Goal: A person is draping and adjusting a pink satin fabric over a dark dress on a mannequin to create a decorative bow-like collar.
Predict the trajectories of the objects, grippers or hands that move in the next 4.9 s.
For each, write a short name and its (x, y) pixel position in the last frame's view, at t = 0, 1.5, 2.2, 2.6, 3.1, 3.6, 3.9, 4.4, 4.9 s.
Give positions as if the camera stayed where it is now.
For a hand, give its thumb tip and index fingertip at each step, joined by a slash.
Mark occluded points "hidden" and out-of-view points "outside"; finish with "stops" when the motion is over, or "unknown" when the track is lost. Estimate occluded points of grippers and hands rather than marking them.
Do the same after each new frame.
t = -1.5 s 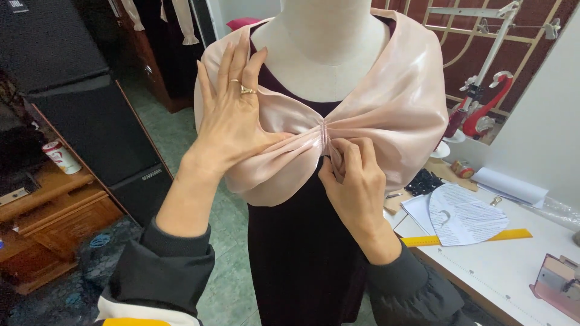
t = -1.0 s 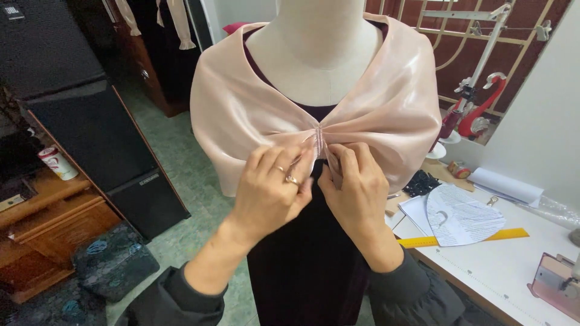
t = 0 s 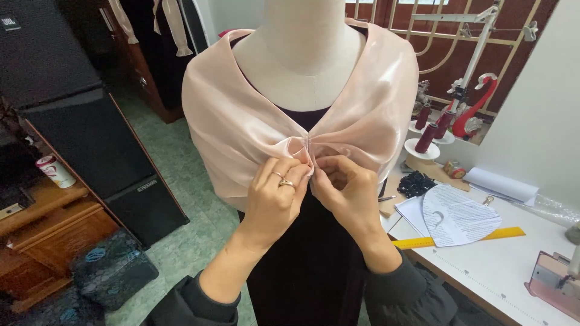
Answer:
left hand: (309, 171)/(308, 169) (309, 181)/(312, 177) (310, 183)/(315, 178) (313, 185)/(316, 181) (314, 186)/(316, 184) (309, 191)/(307, 167) (227, 126)/(235, 112) (183, 72)/(190, 68) (180, 88)/(182, 74)
right hand: (317, 170)/(315, 164) (437, 105)/(436, 96) (416, 85)/(403, 86) (411, 97)/(407, 99) (409, 101)/(404, 101) (426, 78)/(421, 73) (415, 36)/(406, 31) (367, 43)/(355, 34) (365, 46)/(353, 35)

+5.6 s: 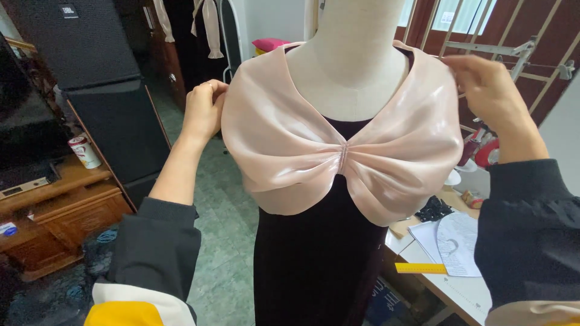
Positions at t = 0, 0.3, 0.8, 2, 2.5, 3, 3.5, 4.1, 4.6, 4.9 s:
left hand: (227, 93)/(235, 94) (231, 92)/(233, 89) (231, 86)/(234, 87) (223, 101)/(219, 99) (227, 106)/(223, 105) (230, 97)/(229, 99) (226, 103)/(224, 105) (273, 72)/(279, 68) (273, 88)/(280, 93) (288, 71)/(278, 52)
right hand: (457, 70)/(442, 63) (452, 100)/(442, 92) (450, 103)/(439, 97) (457, 101)/(451, 100) (445, 105)/(445, 104) (446, 103)/(447, 101) (452, 93)/(447, 88) (417, 65)/(414, 51) (413, 71)/(407, 56) (422, 73)/(414, 56)

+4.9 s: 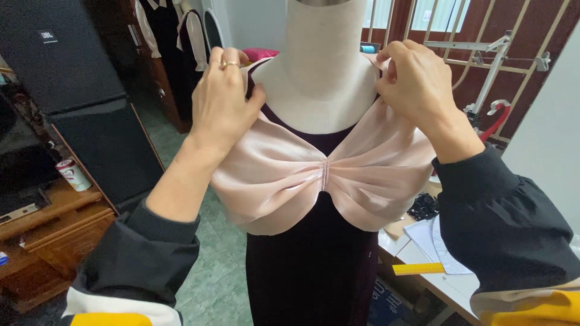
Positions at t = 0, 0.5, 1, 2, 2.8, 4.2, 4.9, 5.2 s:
pink satin bow collar: (325, 174) (331, 164) (333, 162) (334, 159) stops
left hand: (255, 85)/(243, 67) (240, 72)/(247, 68) (234, 79)/(243, 75) (268, 158)/(248, 67) (268, 157)/(248, 66) (269, 133)/(248, 74) (272, 143)/(250, 73) (271, 143)/(250, 73)
right hand: (391, 77)/(382, 61) (391, 61)/(384, 51) (398, 67)/(386, 60) (385, 95)/(384, 63) (385, 70)/(383, 58) (392, 62)/(389, 53) (377, 81)/(381, 61) (382, 77)/(380, 62)

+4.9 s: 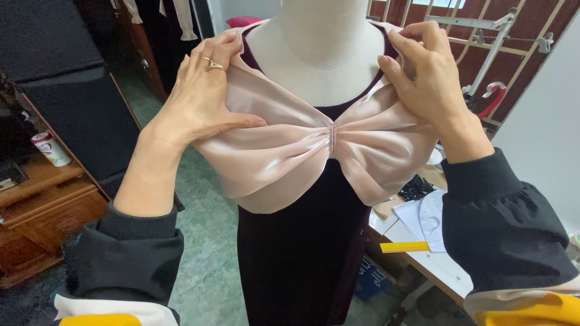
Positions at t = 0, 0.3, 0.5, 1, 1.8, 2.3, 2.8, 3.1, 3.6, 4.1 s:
pink satin bow collar: (333, 140) (334, 141) (334, 141) (334, 141) (331, 141) (274, 144) (238, 142) (267, 138) (260, 131) (260, 128)
left hand: (265, 125)/(242, 43) (265, 124)/(242, 43) (265, 123)/(243, 44) (266, 119)/(243, 41) (265, 115)/(237, 44) (254, 120)/(233, 43) (165, 125)/(185, 122) (216, 163)/(230, 179) (211, 170)/(221, 167) (207, 174)/(216, 175)
right hand: (383, 59)/(389, 35) (389, 54)/(388, 37) (396, 51)/(387, 39) (424, 39)/(401, 32) (345, 55)/(338, 43) (214, 48)/(199, 38) (220, 46)/(217, 45) (240, 45)/(236, 46) (237, 46)/(235, 46) (230, 35)/(225, 42)

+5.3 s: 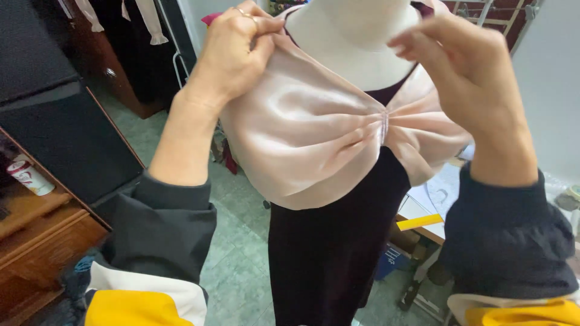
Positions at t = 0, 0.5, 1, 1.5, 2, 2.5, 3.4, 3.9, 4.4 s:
pink satin bow collar: (381, 127) (383, 125) (387, 114) (385, 119) (383, 138) stops
left hand: (268, 35)/(285, 23) (268, 35)/(288, 23) (266, 37)/(287, 21) (265, 39)/(285, 21) (265, 43)/(284, 20) (270, 41)/(287, 20) (270, 43)/(287, 20) (269, 42)/(283, 20) (283, 33)/(284, 19)
right hand: (411, 40)/(393, 46) (405, 159)/(407, 150) (401, 139)/(392, 127) (399, 135)/(395, 130) (390, 160)/(386, 150) (388, 162)/(385, 151) (406, 155)/(395, 149) (408, 156)/(396, 152) (401, 159)/(394, 158)

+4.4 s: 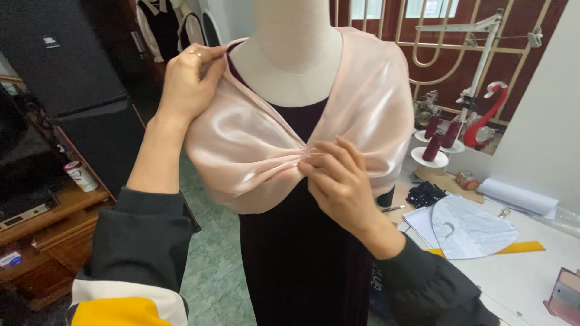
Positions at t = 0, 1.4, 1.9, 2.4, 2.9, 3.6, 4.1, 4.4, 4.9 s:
pink satin bow collar: (304, 149) (303, 148) (299, 152) (301, 152) (301, 156) (309, 154) (313, 161) stops
left hand: (220, 58)/(227, 48) (248, 65)/(230, 53) (247, 164)/(239, 111) (230, 164)/(224, 158) (248, 132)/(250, 110) (300, 172)/(310, 149) (310, 166)/(310, 152) (314, 190)/(311, 153) (312, 187)/(311, 154)
right hand: (309, 167)/(301, 165) (308, 166)/(305, 167) (305, 169)/(301, 170) (303, 171)/(299, 171) (305, 172)/(301, 172) (306, 177)/(299, 176) (333, 186)/(332, 178) (325, 180)/(327, 165) (330, 178)/(326, 170)

